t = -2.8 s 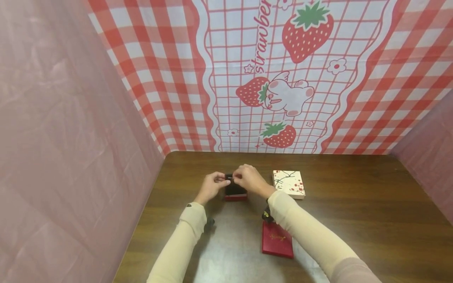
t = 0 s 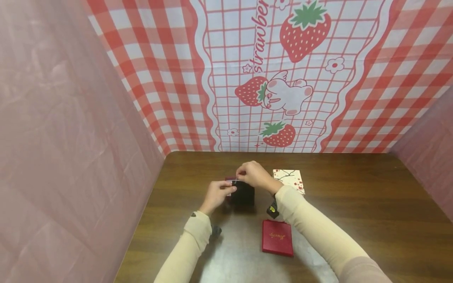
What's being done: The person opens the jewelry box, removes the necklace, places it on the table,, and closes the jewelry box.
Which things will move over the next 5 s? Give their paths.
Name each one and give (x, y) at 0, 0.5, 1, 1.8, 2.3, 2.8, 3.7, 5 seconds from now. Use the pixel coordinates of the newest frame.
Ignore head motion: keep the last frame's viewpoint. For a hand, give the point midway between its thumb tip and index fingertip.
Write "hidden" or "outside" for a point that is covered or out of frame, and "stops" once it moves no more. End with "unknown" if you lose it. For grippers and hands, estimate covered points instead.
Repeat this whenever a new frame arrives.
black foam insert: (242, 193) (245, 196) (243, 193) (237, 186) (234, 186) (232, 187) (230, 196) (227, 189)
silver pendant necklace: (238, 180) (241, 181) (248, 180) (247, 169) (248, 166) (250, 167) (253, 165) (261, 156)
left hand: (239, 187) (243, 189) (240, 186) (232, 181) (228, 181) (226, 182) (226, 188) (222, 184)
right hand: (241, 176) (241, 173) (246, 168) (252, 160) (256, 156) (259, 151) (265, 138) (266, 142)

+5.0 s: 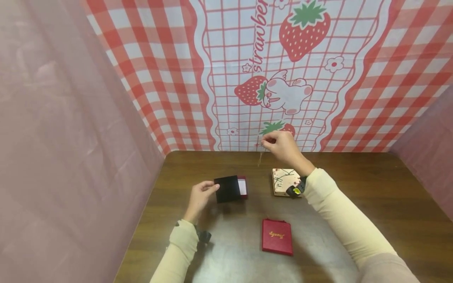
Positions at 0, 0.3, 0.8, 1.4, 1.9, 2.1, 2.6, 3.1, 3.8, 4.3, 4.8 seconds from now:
silver pendant necklace: (260, 156) (258, 161) (256, 158) (252, 177) (252, 185) (252, 185) stops
right hand: (265, 141) (264, 144) (264, 147) (260, 189) (260, 202) (262, 204) (259, 208) (260, 210) (261, 209) (259, 204) (257, 199)

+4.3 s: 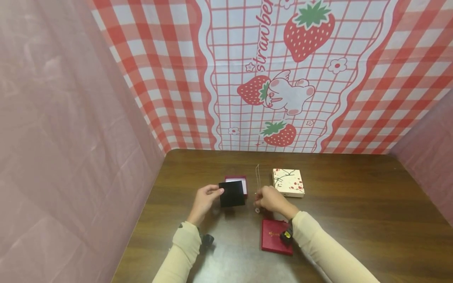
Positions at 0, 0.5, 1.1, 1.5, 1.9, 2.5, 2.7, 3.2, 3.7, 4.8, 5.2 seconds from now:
black foam insert: (232, 194) (232, 194) (231, 194) (231, 194) (231, 194) (232, 195) (233, 195) (234, 196) (235, 195) (236, 186) (237, 184)
left hand: (227, 189) (227, 189) (226, 190) (226, 189) (226, 189) (227, 190) (227, 190) (229, 190) (230, 189) (231, 180) (231, 179)
right hand: (260, 203) (257, 199) (256, 196) (255, 194) (253, 190) (247, 192) (247, 193) (245, 194) (245, 194) (246, 185) (246, 182)

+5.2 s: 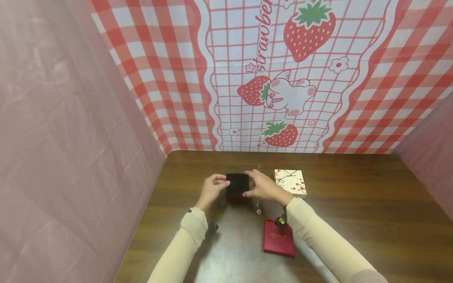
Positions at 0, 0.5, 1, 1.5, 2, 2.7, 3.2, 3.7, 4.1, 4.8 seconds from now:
left hand: (232, 180) (232, 180) (233, 181) (233, 182) (232, 183) (235, 184) (237, 187) stops
right hand: (248, 183) (248, 182) (247, 182) (246, 183) (246, 185) (246, 185) (247, 186) (247, 189) stops

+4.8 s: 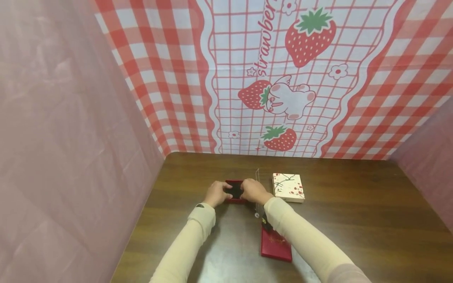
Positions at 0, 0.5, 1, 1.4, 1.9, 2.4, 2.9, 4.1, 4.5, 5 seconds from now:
right hand: (245, 195) (245, 194) (245, 194) (244, 192) (245, 191) (247, 190) (249, 189) (266, 199) (271, 206) (274, 214)

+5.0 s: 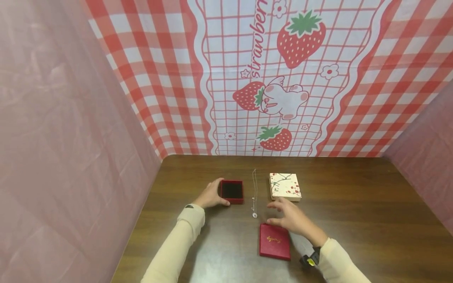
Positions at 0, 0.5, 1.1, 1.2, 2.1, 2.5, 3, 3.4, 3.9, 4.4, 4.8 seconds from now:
red jewelry box lid with gold lettering: (275, 241) (275, 241) (275, 241) (275, 241) (274, 241) (273, 240) (273, 239) (273, 236) (273, 227) (270, 217) (267, 209)
right hand: (271, 213) (276, 226) (277, 233) (277, 235) (276, 240) (276, 239) (277, 238) (277, 235) (277, 227) (273, 217) (270, 209)

